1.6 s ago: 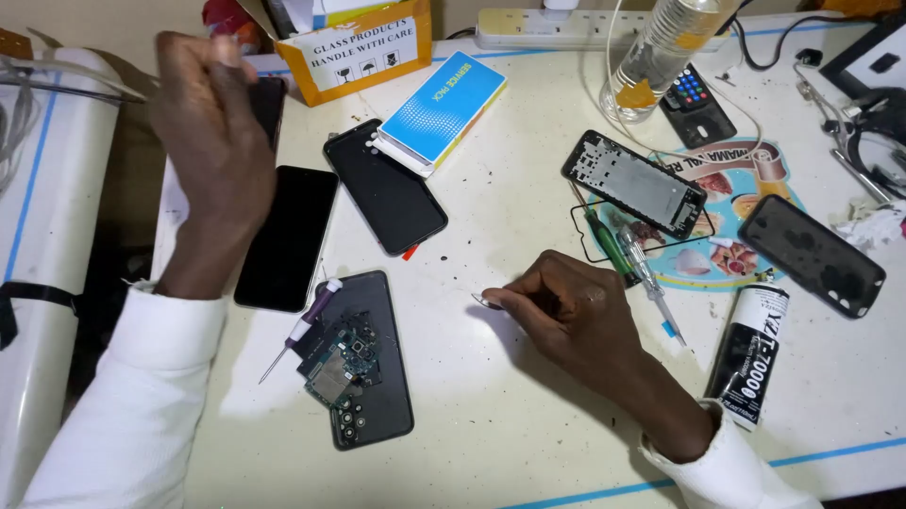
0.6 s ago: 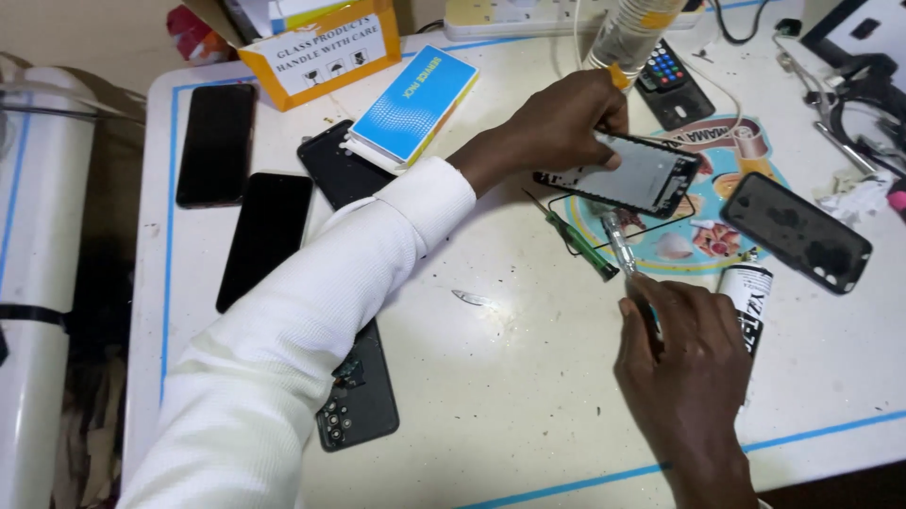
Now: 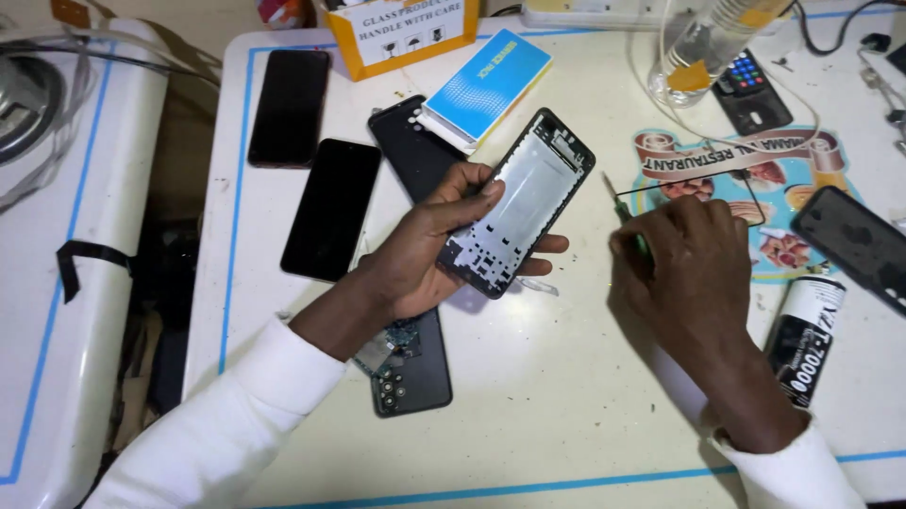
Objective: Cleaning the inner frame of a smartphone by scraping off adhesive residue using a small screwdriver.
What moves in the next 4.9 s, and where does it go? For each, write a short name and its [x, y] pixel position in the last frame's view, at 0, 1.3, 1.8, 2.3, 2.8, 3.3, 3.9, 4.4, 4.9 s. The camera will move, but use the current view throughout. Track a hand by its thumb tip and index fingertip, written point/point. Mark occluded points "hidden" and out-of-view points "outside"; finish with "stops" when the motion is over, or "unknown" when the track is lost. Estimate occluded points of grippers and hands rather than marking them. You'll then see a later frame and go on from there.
smartphone inner frame: [518, 202] [546, 231] [529, 255] [525, 271] [517, 276] [518, 290] [527, 288] [548, 261] [530, 229]
green-handled screwdriver: [627, 221] [598, 396] [595, 417] [565, 443] [632, 372] [668, 363] [695, 396] [630, 343] [605, 345]
left hand: [494, 187]/[498, 187] [500, 190]/[559, 202] [495, 199]/[557, 209] [500, 205]/[562, 228] [499, 209]/[560, 244] [509, 226]/[557, 241] [511, 214]/[562, 234] [536, 217]/[587, 239] [510, 197]/[561, 211]
right hand: [622, 242]/[632, 233] [560, 380]/[588, 377] [567, 396]/[555, 363] [529, 405]/[541, 392] [589, 347]/[601, 338] [639, 339]/[625, 314] [668, 371]/[634, 326] [583, 303]/[585, 290] [547, 317]/[560, 312]

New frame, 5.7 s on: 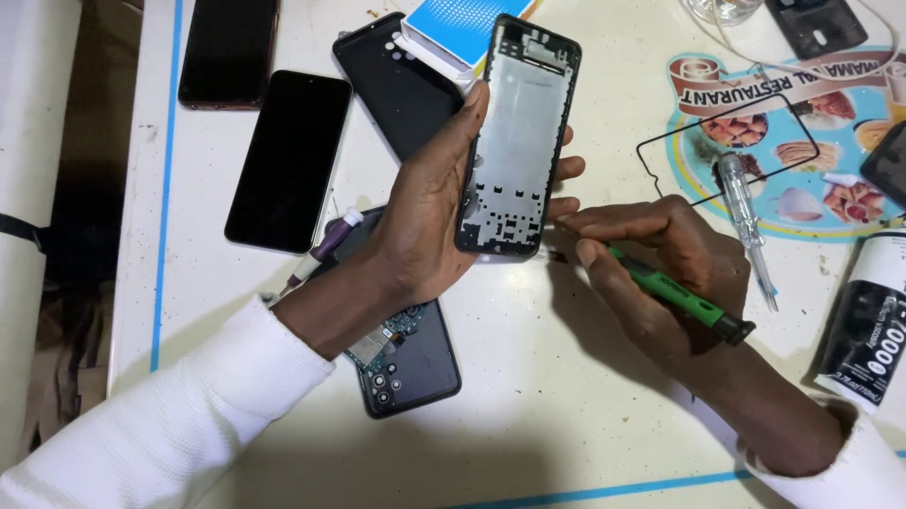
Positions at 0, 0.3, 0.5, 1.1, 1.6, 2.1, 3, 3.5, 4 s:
smartphone inner frame: [518, 136] [504, 111] [550, 142] [518, 170] [533, 151] [538, 237] [545, 295] [538, 298] [537, 301]
green-handled screwdriver: [665, 288] [672, 243] [744, 200] [685, 205] [688, 185] [691, 163] stops
small metal scalpel blade: [556, 252] [556, 252] [556, 252] [556, 252] [607, 186] [668, 109] [551, 196] [546, 198] [543, 206]
left hand: [475, 98]/[557, 107] [491, 98]/[514, 49] [457, 91]/[522, 75] [459, 207]/[453, 150] [454, 229]/[441, 146] [536, 243]/[548, 160] [549, 243]/[565, 195] stops
right hand: [591, 246]/[595, 228] [578, 223]/[599, 204] [641, 186]/[675, 169] [652, 189]/[639, 164] [530, 256]/[533, 246] [700, 127]/[686, 109] [562, 196]/[567, 202] [553, 200]/[556, 203] [557, 205]/[554, 213]

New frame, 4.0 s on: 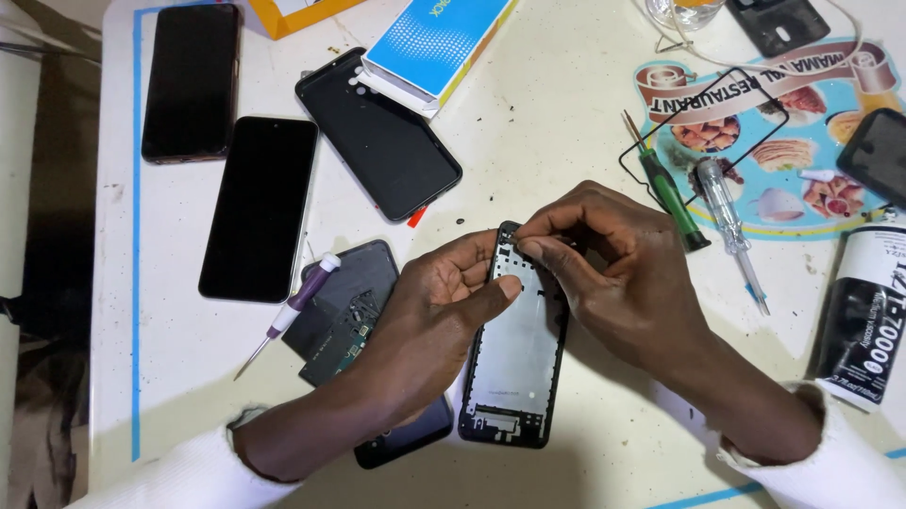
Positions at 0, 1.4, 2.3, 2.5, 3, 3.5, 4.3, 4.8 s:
small metal scalpel blade: [515, 238] [526, 256] [528, 265] [525, 258] [537, 260] [525, 257] [513, 248] [543, 253]
left hand: [522, 281]/[538, 226] [520, 284]/[542, 238] [525, 287]/[543, 249] [521, 289]/[543, 246] [522, 288]/[541, 246] [519, 294]/[542, 251] [521, 273]/[544, 236] [512, 294]/[552, 252]
right hand: [529, 236]/[527, 244] [525, 276]/[519, 254] [515, 283]/[525, 284] [517, 276]/[526, 278] [526, 273]/[528, 267] [527, 273]/[546, 295] [518, 247]/[523, 235] [510, 246]/[512, 239]

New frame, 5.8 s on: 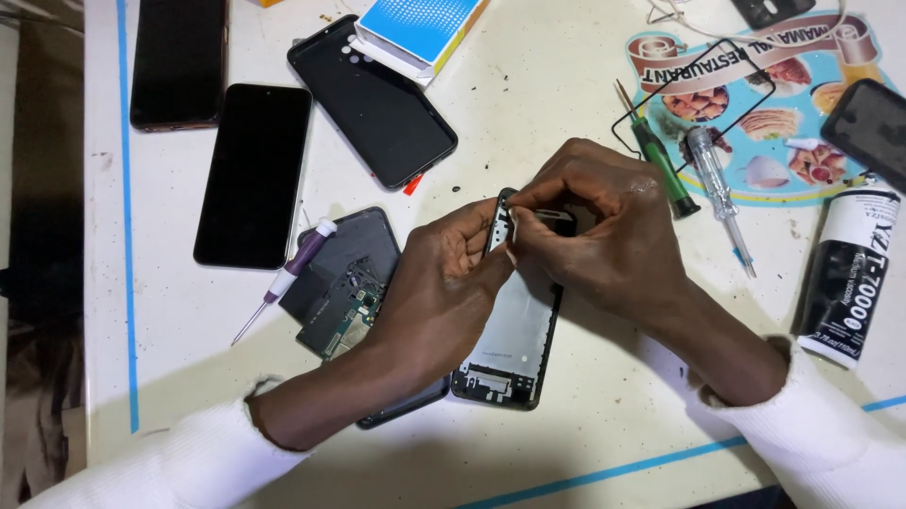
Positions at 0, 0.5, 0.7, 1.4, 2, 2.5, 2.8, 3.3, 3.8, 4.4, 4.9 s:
small metal scalpel blade: [546, 215] [548, 212] [543, 209] [557, 213] [556, 216] [559, 215] [557, 219] [557, 214] [561, 214] [563, 202] [568, 214]
right hand: [518, 212]/[514, 210] [515, 209]/[518, 208] [523, 200]/[516, 202] [525, 208]/[522, 210] [521, 206]/[523, 212] [528, 202]/[526, 209] [516, 213]/[526, 216] [521, 203]/[519, 210] [524, 202]/[518, 204] [530, 194]/[536, 193] [534, 197]/[536, 198]

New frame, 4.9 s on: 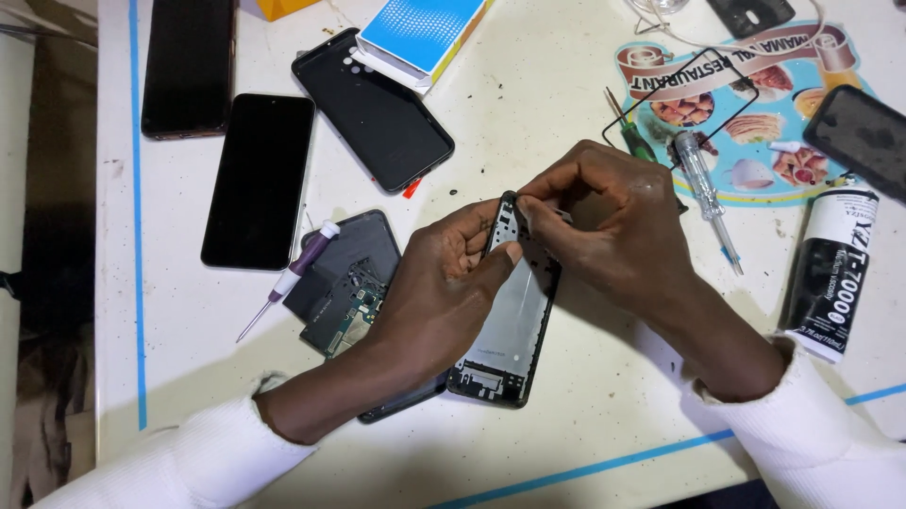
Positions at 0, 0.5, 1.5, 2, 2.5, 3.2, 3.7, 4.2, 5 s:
smartphone inner frame: [511, 301] [517, 305] [498, 262] [403, 160] [518, 170] [482, 219] [482, 208] [483, 207] [492, 177]
small metal scalpel blade: [559, 215] hidden hidden hidden hidden [518, 179] hidden hidden hidden
left hand: [520, 245]/[539, 197] [521, 261]/[535, 195] [499, 213]/[501, 158] [392, 129]/[396, 74] [334, 99]/[453, 100] [453, 160]/[508, 153] [458, 176]/[495, 146] [455, 173]/[497, 148] [456, 152]/[494, 115]
right hand: [527, 199]/[529, 200] [514, 201]/[517, 206] [561, 167]/[563, 176] [501, 229]/[507, 211] [632, 123]/[636, 98] [524, 191]/[546, 161] [423, 268]/[431, 272] [419, 271]/[434, 276] [429, 243]/[449, 250]

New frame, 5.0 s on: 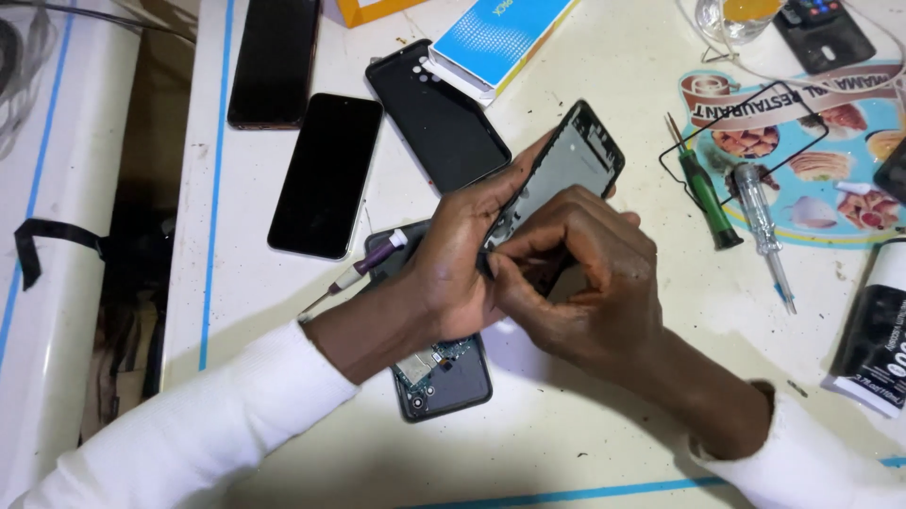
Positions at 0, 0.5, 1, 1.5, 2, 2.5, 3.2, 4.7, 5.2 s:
smartphone inner frame: [552, 191] [551, 139] [552, 138] [556, 139] [554, 139] [553, 138] [559, 139] [578, 174] [570, 170]
left hand: [522, 164]/[560, 131] [521, 103]/[539, 93] [526, 101]/[589, 102] [528, 105]/[612, 155] [528, 103]/[605, 134] [525, 107]/[587, 129] [530, 108]/[600, 139] [569, 220]/[600, 112] [537, 128]/[575, 114]
right hand: [493, 249]/[511, 257] [508, 201]/[520, 206] [504, 200]/[516, 206] [515, 192]/[520, 199] [508, 197]/[517, 202] [508, 196]/[517, 205] [513, 197]/[523, 209] [596, 124]/[601, 123] [555, 164]/[561, 158]

